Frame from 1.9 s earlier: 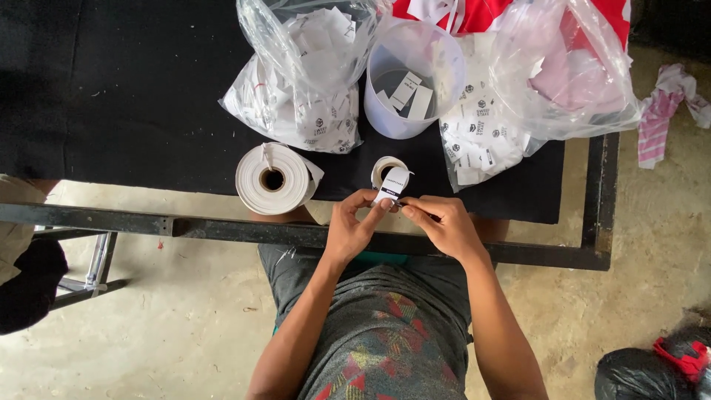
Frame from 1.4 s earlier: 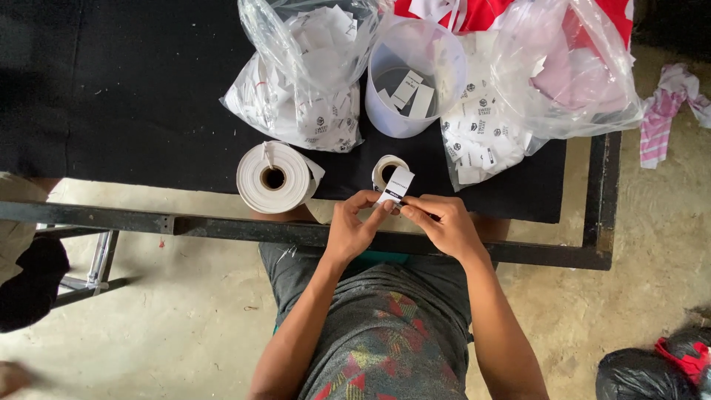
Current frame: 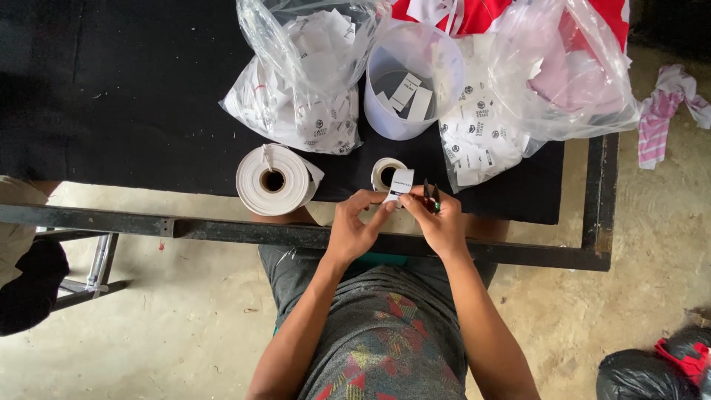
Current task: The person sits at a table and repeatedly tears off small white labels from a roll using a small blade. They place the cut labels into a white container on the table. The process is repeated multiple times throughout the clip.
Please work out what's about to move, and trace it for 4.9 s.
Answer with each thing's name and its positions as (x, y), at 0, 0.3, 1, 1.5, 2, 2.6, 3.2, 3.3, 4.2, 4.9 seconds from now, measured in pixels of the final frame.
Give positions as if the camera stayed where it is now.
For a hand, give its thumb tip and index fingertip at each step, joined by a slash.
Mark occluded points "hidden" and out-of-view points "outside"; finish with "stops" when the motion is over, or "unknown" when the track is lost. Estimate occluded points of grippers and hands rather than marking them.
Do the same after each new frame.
small black thread snips: (431, 196) (426, 190) (415, 197) (417, 204) (414, 201) (410, 201) stops
left hand: (394, 201)/(394, 199) (387, 202)/(385, 200) (392, 205)/(399, 184) (392, 208)/(399, 187) (393, 211)/(404, 187) (393, 215)/(406, 189) (393, 215)/(404, 190) (394, 215)/(404, 189) (393, 215)/(407, 189) (398, 213)/(407, 196)
right hand: (402, 199)/(404, 197) (400, 190)/(403, 190) (417, 202)/(409, 195) (408, 206)/(402, 199) (409, 203)/(396, 200) (412, 204)/(397, 198) (412, 202)/(398, 200) (412, 204)/(398, 200) (414, 204)/(400, 198) (410, 209)/(398, 203)

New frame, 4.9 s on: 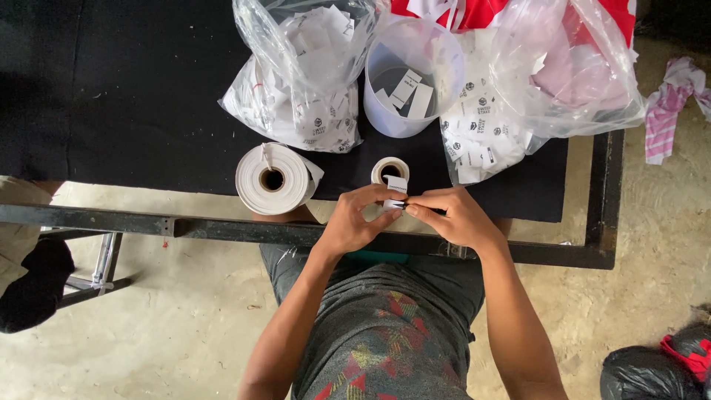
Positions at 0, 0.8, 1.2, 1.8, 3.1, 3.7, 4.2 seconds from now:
left hand: (398, 212)/(407, 195) (397, 208)/(402, 190) (396, 208)/(402, 187) (400, 212)/(406, 192) (397, 214)/(408, 193) (387, 203)/(394, 187) (391, 202)/(396, 188)

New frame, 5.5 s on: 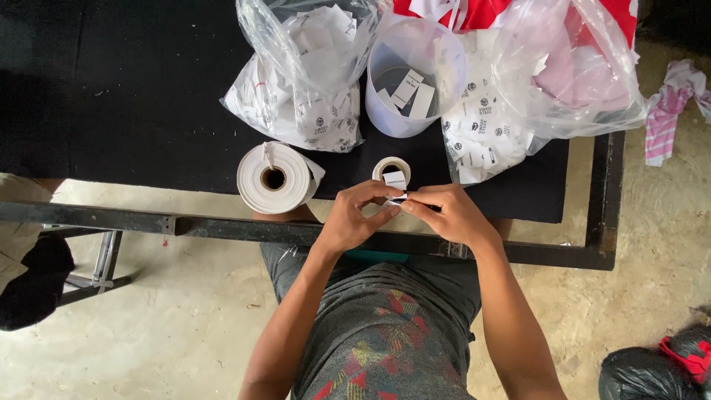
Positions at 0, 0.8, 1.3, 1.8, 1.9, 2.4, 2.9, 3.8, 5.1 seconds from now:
small black thread snips: (407, 199) (406, 200) (440, 200) (444, 168) (456, 166) (426, 198) (426, 206) (432, 206) (426, 203)
white printed label: (394, 182) (396, 182) (388, 165) (410, 163) (421, 157) (391, 165) hidden hidden hidden
left hand: (399, 210)/(403, 193) (400, 213)/(404, 192) (397, 210)/(398, 172) (394, 210)/(407, 195) (388, 203)/(405, 185) (394, 170)/(393, 168) (418, 50)/(412, 62) (464, 73)/(468, 67) (383, 206)/(393, 199)
right hand: (407, 203)/(395, 198) (406, 205)/(395, 200) (411, 207)/(413, 191) (414, 165)/(415, 164) (425, 162)/(426, 161) (397, 198)/(401, 200) (419, 202)/(416, 201) (424, 195)/(418, 201) (402, 204)/(395, 200)

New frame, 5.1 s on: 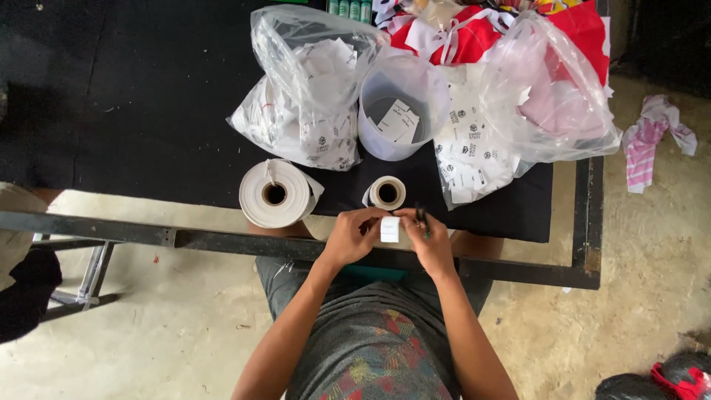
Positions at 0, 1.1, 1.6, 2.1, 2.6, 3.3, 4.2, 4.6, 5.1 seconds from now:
small white label roll: (387, 192) (387, 192) (387, 192) (387, 192) (387, 192) (387, 192) (387, 192) (390, 197) (397, 204)
small black thread snips: (422, 220) (421, 219) (431, 216) (429, 210) (424, 200) (425, 196) (426, 212) (419, 206) (411, 200)
left hand: (381, 221)/(391, 215) (376, 236)/(390, 225) (380, 237)/(393, 226) (386, 227)/(381, 227) (380, 226)/(374, 231) (381, 224)/(388, 209) (386, 218)/(391, 204) (362, 209)/(371, 199) (320, 201)/(328, 194)
right hand: (399, 220)/(393, 216) (403, 228)/(397, 213) (404, 224)/(408, 207) (399, 212)/(407, 195) (395, 202)/(403, 185) (399, 195)/(405, 179) (409, 210)/(407, 205) (396, 201)/(410, 187) (408, 198)/(410, 190)

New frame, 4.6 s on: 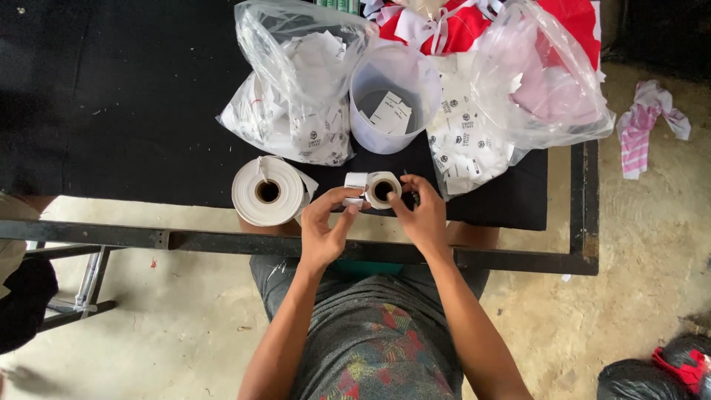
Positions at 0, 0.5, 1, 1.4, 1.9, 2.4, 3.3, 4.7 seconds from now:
small black thread snips: (413, 198) (405, 192) (402, 192) (427, 210) (418, 214) (424, 208) (419, 201) (409, 219)
left hand: (354, 203)/(363, 192) (311, 196)/(319, 189) (344, 213)/(350, 211) (387, 210)/(395, 194) (391, 225)/(378, 221) (359, 202)/(344, 238) (380, 217)/(383, 202) (381, 217)/(387, 203)
right hand: (389, 193)/(403, 180) (401, 190)/(403, 182) (395, 187)/(396, 182) (409, 204)/(405, 198) (392, 210)/(393, 204) (398, 206)/(400, 205) (418, 196)/(403, 192) (398, 221)/(389, 211)

